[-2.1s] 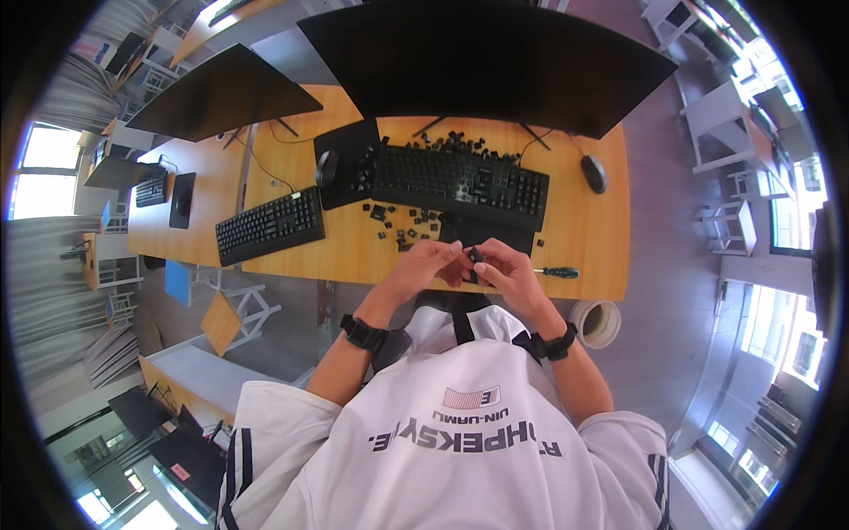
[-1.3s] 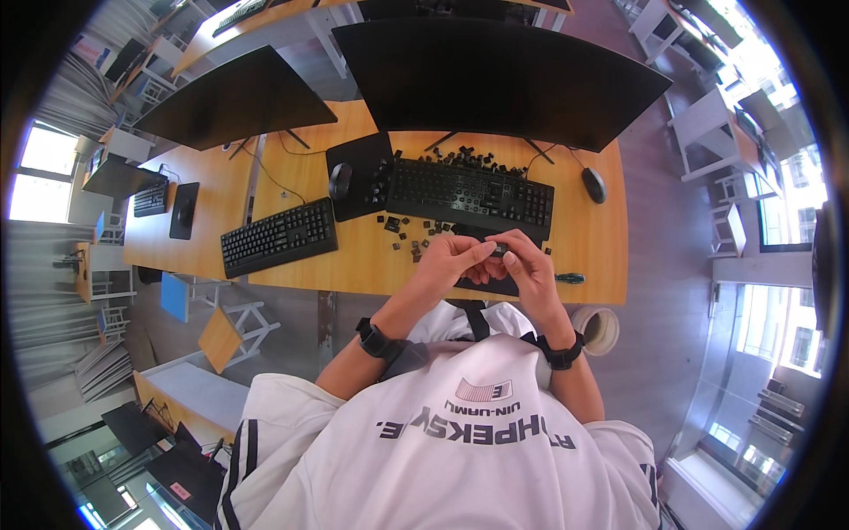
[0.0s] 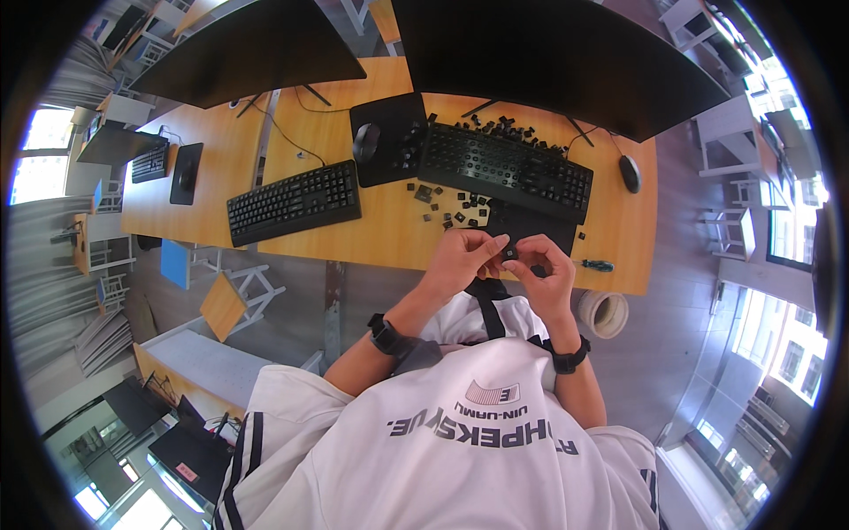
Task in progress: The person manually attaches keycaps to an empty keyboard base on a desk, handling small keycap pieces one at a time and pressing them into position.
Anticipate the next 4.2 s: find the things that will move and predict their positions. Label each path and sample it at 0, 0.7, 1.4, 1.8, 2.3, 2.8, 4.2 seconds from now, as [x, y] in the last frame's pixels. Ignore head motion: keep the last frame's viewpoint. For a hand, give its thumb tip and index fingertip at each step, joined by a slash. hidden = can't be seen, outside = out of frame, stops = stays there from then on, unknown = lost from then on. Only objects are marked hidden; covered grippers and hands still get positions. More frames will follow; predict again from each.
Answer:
small black keycap: [509, 252] [494, 260] [507, 260] [521, 261] [531, 254] [530, 249] [518, 205]
left hand: [506, 236]/[501, 258] [492, 242]/[487, 266] [504, 240]/[497, 263] [516, 248]/[515, 261] [524, 246]/[524, 254] [524, 242]/[526, 250] [514, 207]/[512, 201]
right hand: [508, 260]/[520, 250] [492, 268]/[500, 253] [504, 273]/[513, 253] [523, 269]/[519, 247] [535, 262]/[531, 244] [538, 255]/[536, 242] [524, 208]/[526, 201]

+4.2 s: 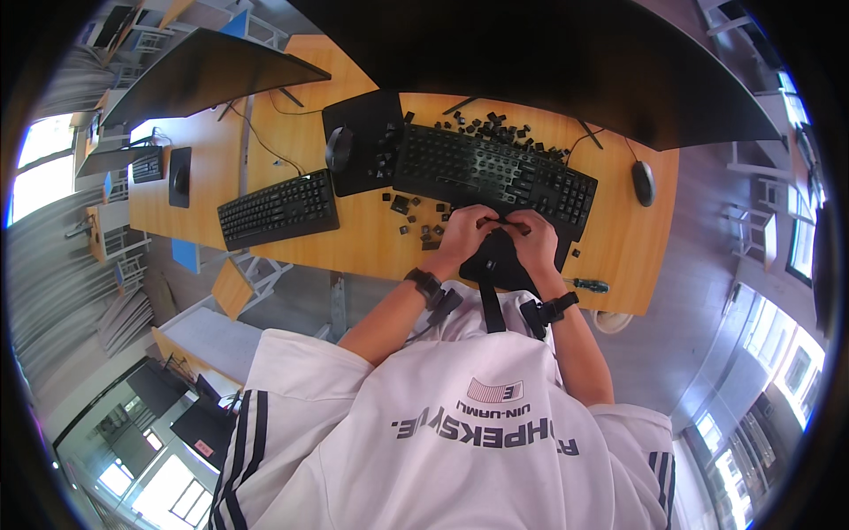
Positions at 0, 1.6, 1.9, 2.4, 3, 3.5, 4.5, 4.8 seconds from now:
small black keycap: [501, 221] [500, 200] [500, 200] [501, 205] [504, 210] [509, 205] stops
left hand: [496, 224]/[495, 216] [495, 197]/[493, 195] [495, 199]/[492, 196] [498, 209]/[494, 203] [499, 213]/[496, 208] [505, 207]/[503, 203] stops
right hand: [509, 225]/[511, 217] [506, 203]/[509, 201] [506, 202]/[510, 201] [508, 207]/[510, 201] [509, 211]/[513, 207] [517, 206]/[519, 204] stops

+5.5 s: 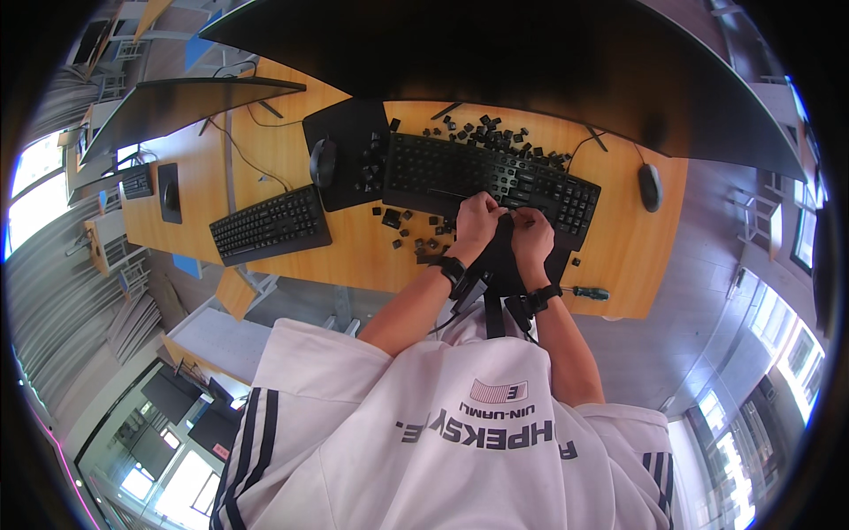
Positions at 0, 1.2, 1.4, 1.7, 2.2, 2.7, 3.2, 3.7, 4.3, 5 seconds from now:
small black keycap: [576, 261] [577, 257] [582, 251] [572, 247] [472, 329] [469, 351] [462, 375] [474, 371] [474, 364] [482, 351]
left hand: [505, 208]/[496, 210] [419, 270]/[415, 268] [414, 269]/[411, 268] [423, 267]/[422, 264] [484, 322]/[484, 299] [481, 342]/[491, 327] [482, 358]/[481, 348] [486, 357]/[488, 346] [485, 350]/[492, 339] [484, 332]/[483, 319]
right hand: [517, 211]/[522, 212] [569, 248]/[587, 249] [575, 244]/[585, 247] [568, 240]/[572, 234] [494, 306]/[492, 292] [494, 322]/[486, 313] [480, 348]/[466, 334] [498, 335]/[483, 329] [500, 333]/[503, 328] [497, 328]/[498, 314]

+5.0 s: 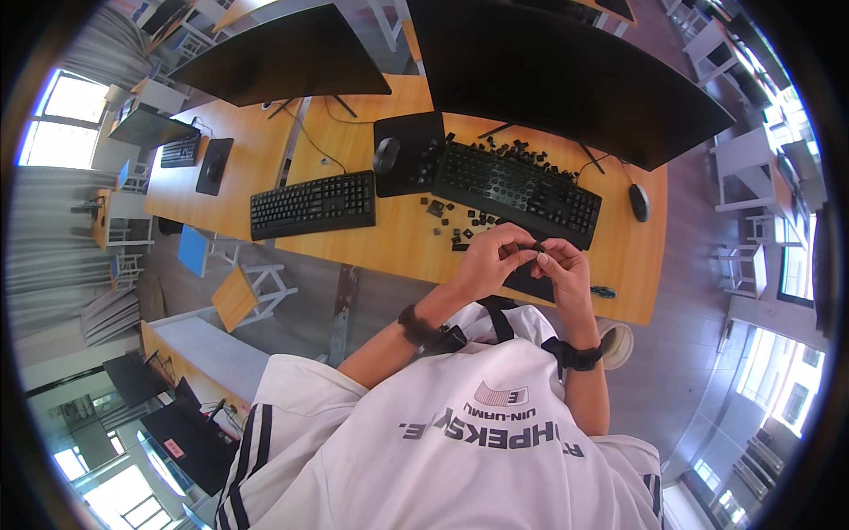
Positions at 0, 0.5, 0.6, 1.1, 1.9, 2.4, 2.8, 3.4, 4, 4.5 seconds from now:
small black keycap: [539, 248] [537, 250] [538, 250] [536, 252] [542, 268] [523, 259] [545, 258] [545, 280] [524, 266] [524, 262]
left hand: [533, 252]/[531, 243] [529, 255]/[528, 249] [530, 255]/[528, 250] [532, 254]/[529, 250] [497, 274]/[492, 266] [511, 274]/[509, 261] [519, 271]/[517, 260] [508, 272]/[508, 266] [503, 267]/[500, 262] [496, 269]/[494, 265]
right hand: [542, 254]/[541, 245] [540, 255]/[538, 249] [540, 256]/[538, 249] [541, 255]/[539, 249] [541, 265]/[541, 261] [528, 260]/[529, 256] [544, 260]/[544, 257] [539, 281]/[541, 274] [522, 272]/[528, 265] [520, 273]/[520, 269]

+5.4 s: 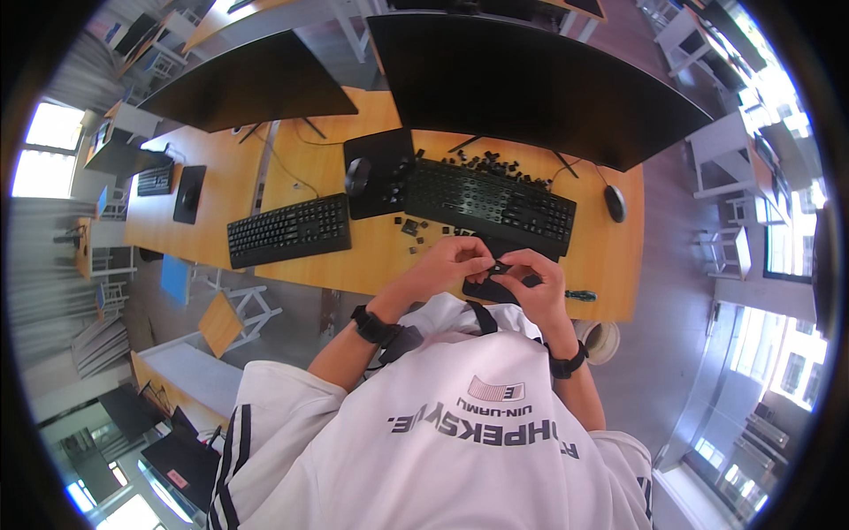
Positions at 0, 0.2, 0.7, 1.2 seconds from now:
small black keycap: [499, 268] [494, 267] [486, 255] [458, 248]
left hand: [494, 261]/[493, 266] [488, 258]/[486, 263] [474, 256]/[474, 254] [449, 248]/[450, 244]
right hand: [503, 277]/[509, 261] [493, 277]/[501, 261] [486, 262]/[492, 248] [459, 251]/[463, 243]

